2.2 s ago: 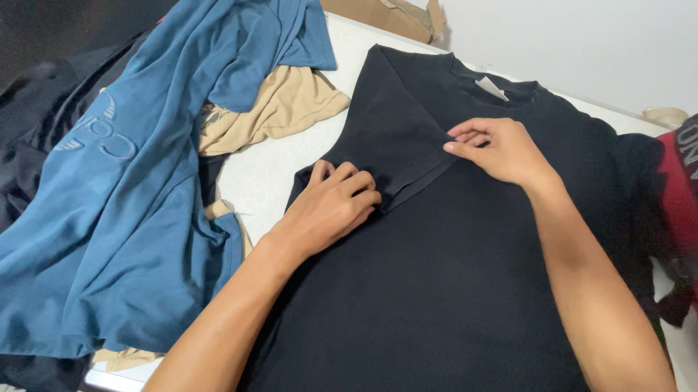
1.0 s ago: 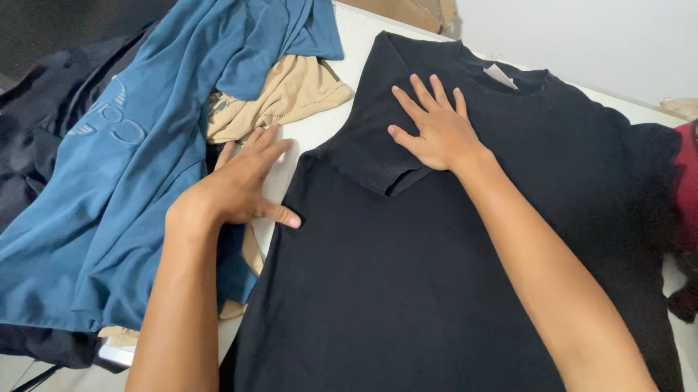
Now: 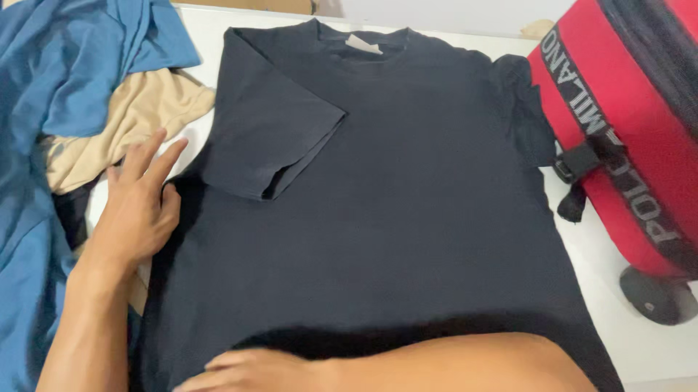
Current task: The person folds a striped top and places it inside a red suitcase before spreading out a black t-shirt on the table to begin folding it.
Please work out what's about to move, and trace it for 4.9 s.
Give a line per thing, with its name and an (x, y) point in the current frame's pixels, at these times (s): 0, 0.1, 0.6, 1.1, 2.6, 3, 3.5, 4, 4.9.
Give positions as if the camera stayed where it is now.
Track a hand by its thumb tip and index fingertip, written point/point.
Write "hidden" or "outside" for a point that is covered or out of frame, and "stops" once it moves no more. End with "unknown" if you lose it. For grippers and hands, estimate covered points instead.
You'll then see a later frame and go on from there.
black t-shirt: (365, 207) (365, 207) (365, 207) (389, 219) (320, 217) (315, 214) (314, 215) (327, 217) (336, 222)
left hand: (180, 192)/(184, 142) (199, 195)/(210, 142) (265, 210)/(254, 159) (265, 211)/(255, 161) (473, 70)/(460, 69) (470, 63)/(449, 72) (490, 62)/(466, 68) (461, 116)/(424, 105) (433, 129)/(433, 105)

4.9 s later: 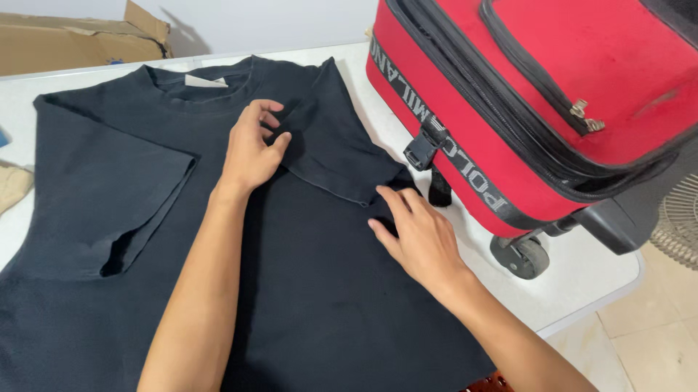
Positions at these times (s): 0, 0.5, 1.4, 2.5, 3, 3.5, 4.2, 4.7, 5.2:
black t-shirt: (234, 256) (221, 258) (234, 236) (227, 246) (232, 250) (230, 250) (220, 243) (220, 238) (236, 245)
left hand: (287, 133)/(277, 109) (273, 137)/(272, 112) (329, 58)/(316, 61) (365, 214)/(356, 165) (318, 171)/(341, 137) (278, 184)/(276, 170) (312, 52)/(297, 59) (314, 52)/(302, 64) (378, 211)/(359, 178)
right hand: (375, 224)/(385, 191) (366, 201)/(373, 189) (401, 172)/(406, 165) (395, 174)/(396, 160) (398, 175)/(398, 162) (398, 177)/(397, 160) (404, 180)/(404, 165) (404, 199)/(402, 167) (400, 187)/(397, 175)

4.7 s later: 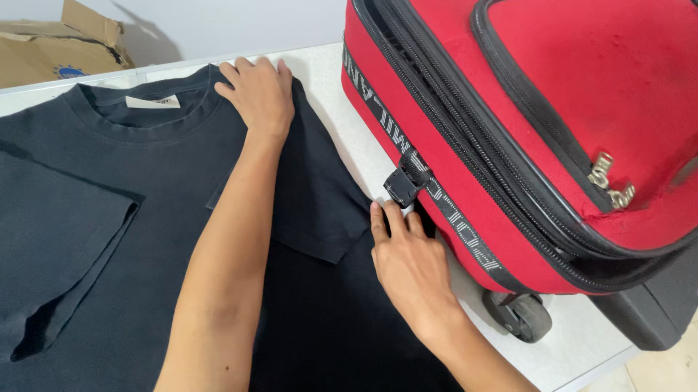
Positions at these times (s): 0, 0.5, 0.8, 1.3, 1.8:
black t-shirt: (164, 310) (168, 337) (164, 341) (163, 336) (172, 344)
left hand: (280, 65)/(268, 80) (349, 264)/(326, 226) (322, 281)/(315, 264) (273, 221)/(244, 169) (287, 113)/(254, 101)
right hand: (382, 242)/(379, 206) (374, 234)/(371, 219) (377, 240)/(374, 228) (309, 333)/(303, 261) (314, 337)/(305, 265)

